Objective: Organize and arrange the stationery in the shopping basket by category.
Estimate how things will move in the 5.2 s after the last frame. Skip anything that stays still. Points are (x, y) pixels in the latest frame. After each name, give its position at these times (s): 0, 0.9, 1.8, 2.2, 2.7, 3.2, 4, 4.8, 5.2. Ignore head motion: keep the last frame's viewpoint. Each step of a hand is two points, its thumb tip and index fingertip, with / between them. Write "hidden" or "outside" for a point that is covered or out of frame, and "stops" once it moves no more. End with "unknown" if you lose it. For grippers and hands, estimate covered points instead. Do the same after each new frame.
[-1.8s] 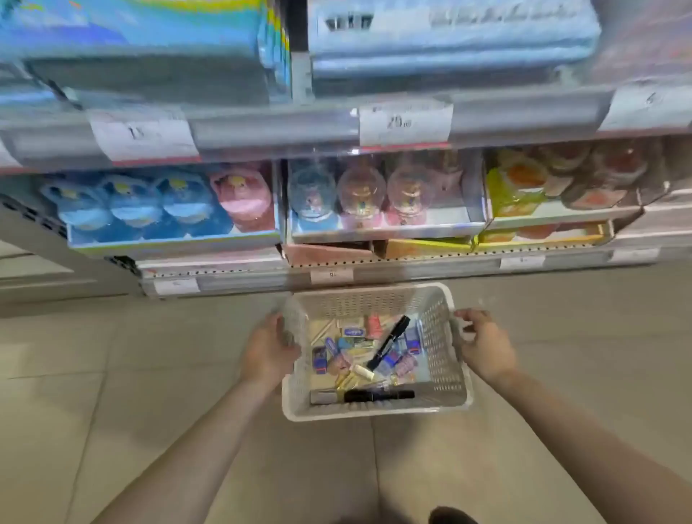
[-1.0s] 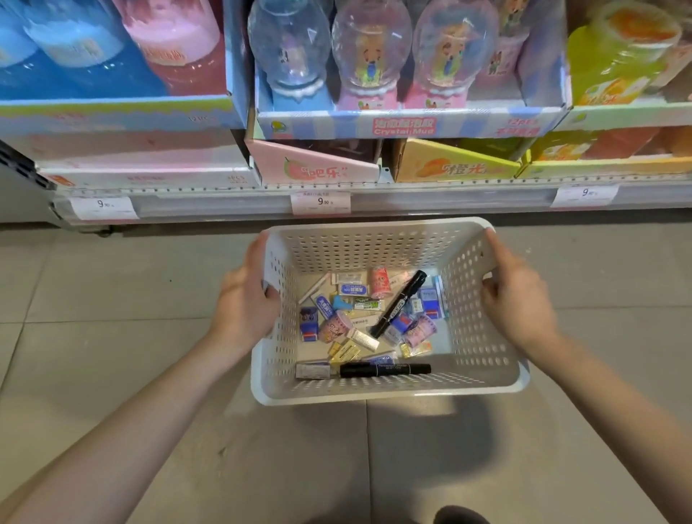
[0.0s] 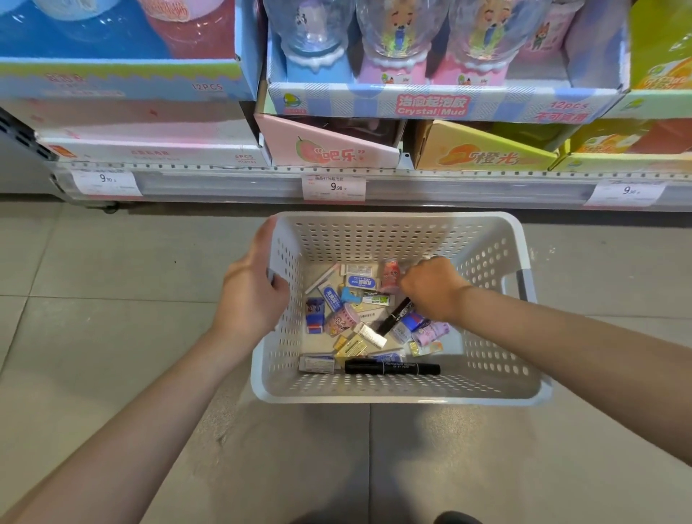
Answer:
black marker: (396, 314) (337, 313) (335, 344) (337, 273) (336, 286) (334, 267) (346, 271) stops
black marker: (391, 367) (391, 367) (391, 367) (391, 367) (391, 367) (391, 367) (394, 369) (354, 283) (345, 279)
right hand: (414, 285)/(396, 280) (355, 318)/(346, 297) (357, 333)/(346, 317) (367, 298)/(364, 277) (361, 293)/(362, 280) (365, 276)/(356, 267) (357, 368)/(361, 355) (374, 270)/(375, 269) (370, 281)/(369, 267)

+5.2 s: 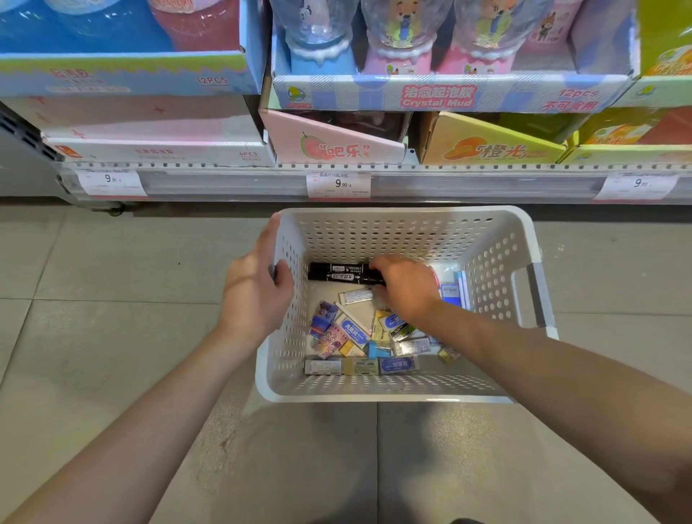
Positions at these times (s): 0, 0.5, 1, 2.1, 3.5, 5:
coral pink cylindrical eraser: (427, 276) (427, 276) hidden (423, 273) (412, 270) (412, 270)
light pink cylindrical eraser: (330, 341) (330, 341) (330, 341) (330, 341) (326, 342) (438, 270)
right hand: (376, 280)/(374, 266) (375, 283)/(376, 277) (404, 272)/(406, 256) (414, 275)/(423, 261) (337, 344)/(318, 319) (430, 277)/(446, 261)

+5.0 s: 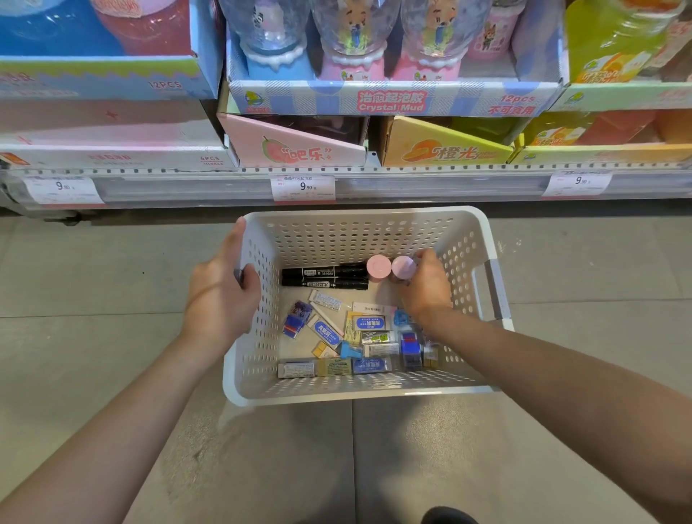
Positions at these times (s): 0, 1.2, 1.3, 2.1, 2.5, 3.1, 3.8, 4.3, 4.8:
purple cylindrical eraser: hidden (420, 352) (418, 353) hidden hidden hidden hidden hidden (428, 269)
right hand: (398, 275)/(413, 259) (401, 351)/(404, 336) (395, 352)/(399, 346) (415, 323)/(413, 307) (430, 311)/(420, 291) (431, 261)/(425, 254) (432, 274)/(421, 259) (432, 274)/(414, 258) (400, 286)/(386, 272)

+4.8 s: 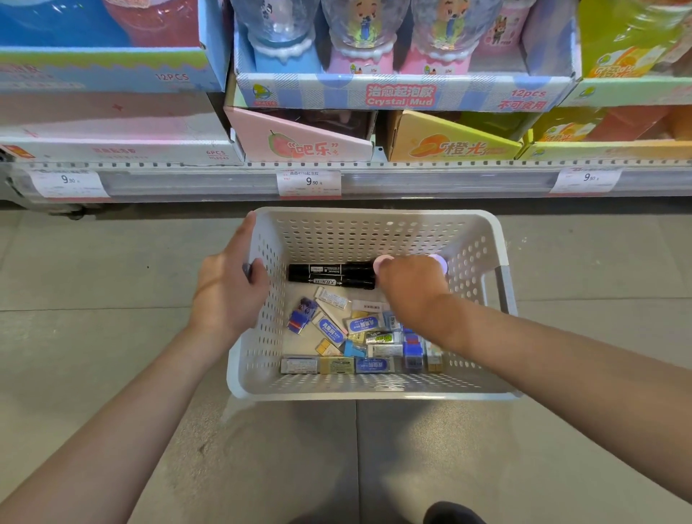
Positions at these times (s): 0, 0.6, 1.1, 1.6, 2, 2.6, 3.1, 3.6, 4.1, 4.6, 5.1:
white eraser with green label: (299, 364) (294, 365) (293, 350) (302, 317) (306, 314) (295, 318) (295, 287) (289, 289) (298, 287) stops
right hand: (406, 282)/(392, 268) (309, 360)/(305, 355) (302, 348)/(297, 347) (311, 330)/(295, 323) (316, 326)/(302, 308) (302, 323)/(293, 312) (297, 291)/(296, 276) (326, 328)/(307, 307) (320, 285)/(328, 276) (332, 301)/(336, 288) (327, 307)/(326, 292)

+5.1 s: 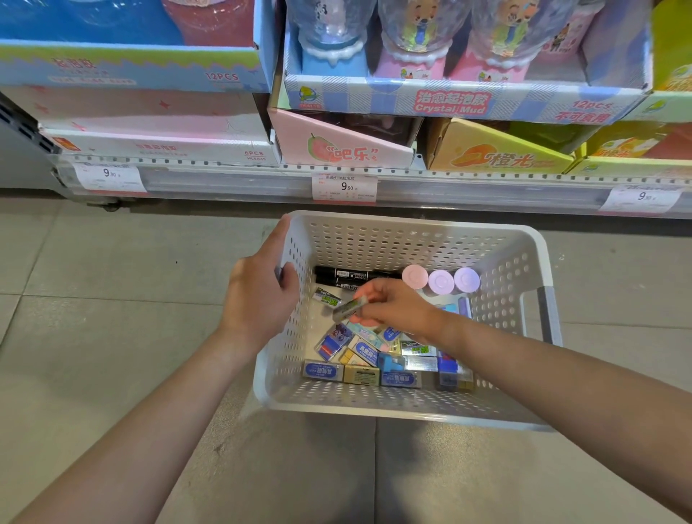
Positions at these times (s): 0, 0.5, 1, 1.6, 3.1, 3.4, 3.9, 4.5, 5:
white eraser with green label: (349, 308) (329, 313) (333, 294) (339, 289) hidden hidden hidden hidden hidden
white eraser with green label: (416, 348) hidden hidden hidden (413, 351) (411, 348) (376, 307) (329, 307) (323, 304)
right hand: (353, 316)/(353, 300) (331, 320)/(332, 309) (338, 301)/(335, 288) (333, 296)/(342, 287) (413, 339)/(416, 332) (411, 350)/(416, 339) (378, 310)/(373, 305) (344, 302)/(352, 308) (337, 297)/(343, 303)

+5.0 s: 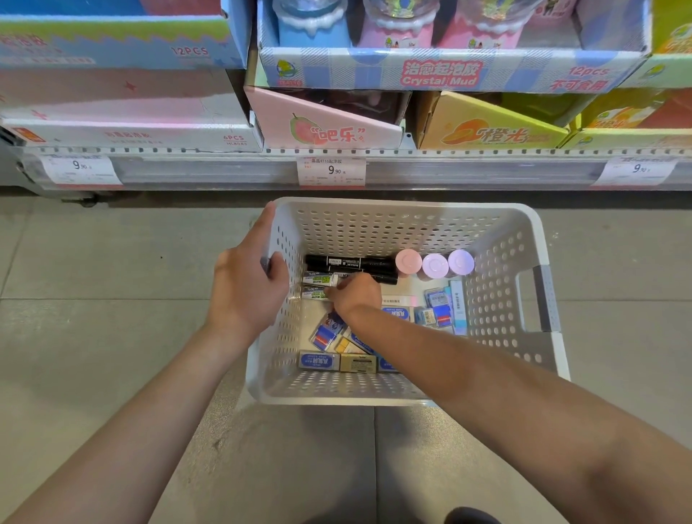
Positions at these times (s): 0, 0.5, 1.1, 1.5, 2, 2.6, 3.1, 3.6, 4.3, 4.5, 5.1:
white eraser in shiny wrapper: (416, 348) (416, 348) (416, 348) (406, 347) (389, 319) (327, 296) (329, 301) (318, 294) hidden hidden hidden
blue eraser with red stripe: (328, 331) (328, 331) (328, 331) (328, 331) (328, 331) (328, 331) (328, 331) (328, 331) (322, 336) (326, 342) (418, 324)
right hand: (330, 286)/(336, 291) (363, 296)/(356, 285) (458, 334)/(430, 328) (419, 350)/(417, 338) (395, 339)/(392, 327) (335, 297)/(337, 290) (327, 299)/(340, 287) (331, 287)/(338, 286) (322, 329)/(313, 314) (335, 334)/(308, 321) (429, 318)/(418, 302)

